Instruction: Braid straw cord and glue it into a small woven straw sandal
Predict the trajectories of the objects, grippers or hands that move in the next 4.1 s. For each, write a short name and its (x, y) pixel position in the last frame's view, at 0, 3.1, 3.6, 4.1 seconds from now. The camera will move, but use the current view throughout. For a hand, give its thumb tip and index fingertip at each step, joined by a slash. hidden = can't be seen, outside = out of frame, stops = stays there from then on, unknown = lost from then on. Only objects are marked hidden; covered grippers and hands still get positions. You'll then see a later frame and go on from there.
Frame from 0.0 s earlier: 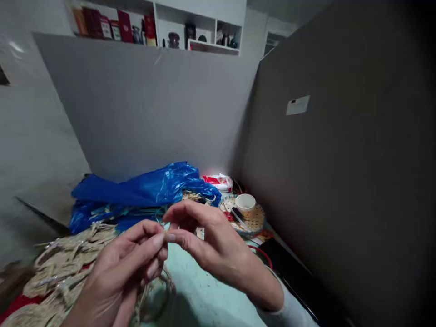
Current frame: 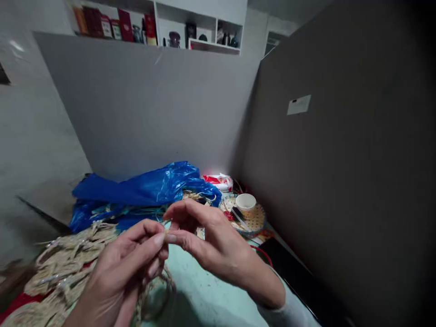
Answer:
braided straw cord: (166, 280) (155, 282) (150, 278) (153, 278)
right hand: (161, 234)/(161, 222) (165, 232)/(175, 250) (172, 220)/(184, 236) (168, 223)/(184, 237)

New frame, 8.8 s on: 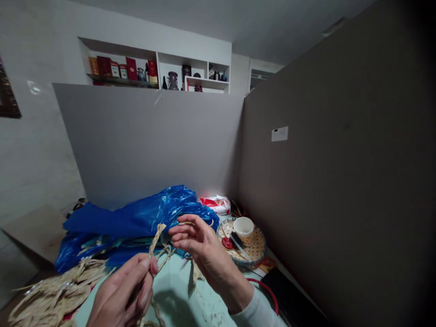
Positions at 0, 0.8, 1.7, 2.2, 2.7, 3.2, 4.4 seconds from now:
braided straw cord: (154, 295) (142, 313) (135, 318) (144, 321) outside outside outside
left hand: (155, 251)/(157, 274) (147, 246)/(151, 267) (144, 245)/(142, 266) (155, 248)/(162, 251) (166, 285)/(170, 281) (157, 313)/outside outside
right hand: (176, 246)/(182, 220) (171, 254)/(177, 227) (148, 268)/(158, 249) (154, 266)/(163, 252) (165, 295)/(163, 294) (186, 285)/(184, 289) outside/(189, 310)

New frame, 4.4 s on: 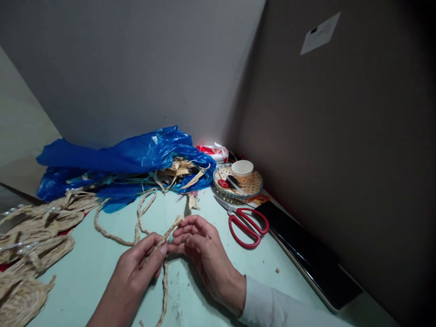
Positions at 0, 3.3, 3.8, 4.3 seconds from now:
braided straw cord: (163, 259) (164, 245) (165, 248) (166, 251)

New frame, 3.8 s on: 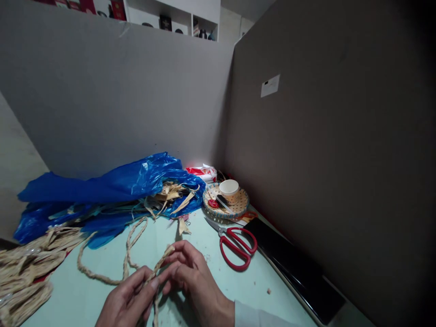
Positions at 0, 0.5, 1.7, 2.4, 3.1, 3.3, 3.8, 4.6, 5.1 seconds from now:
braided straw cord: (155, 282) (156, 285) (150, 284) (149, 282) (149, 278) (148, 279) (148, 277) (147, 274) (145, 267)
right hand: (171, 274)/(170, 253) (170, 277)/(170, 250) (168, 284)/(155, 271) (156, 269)/(157, 273) (174, 249)/(172, 249) (174, 250)/(172, 248) (170, 255)/(168, 250) (169, 257)/(154, 273) (160, 263)/(158, 271)

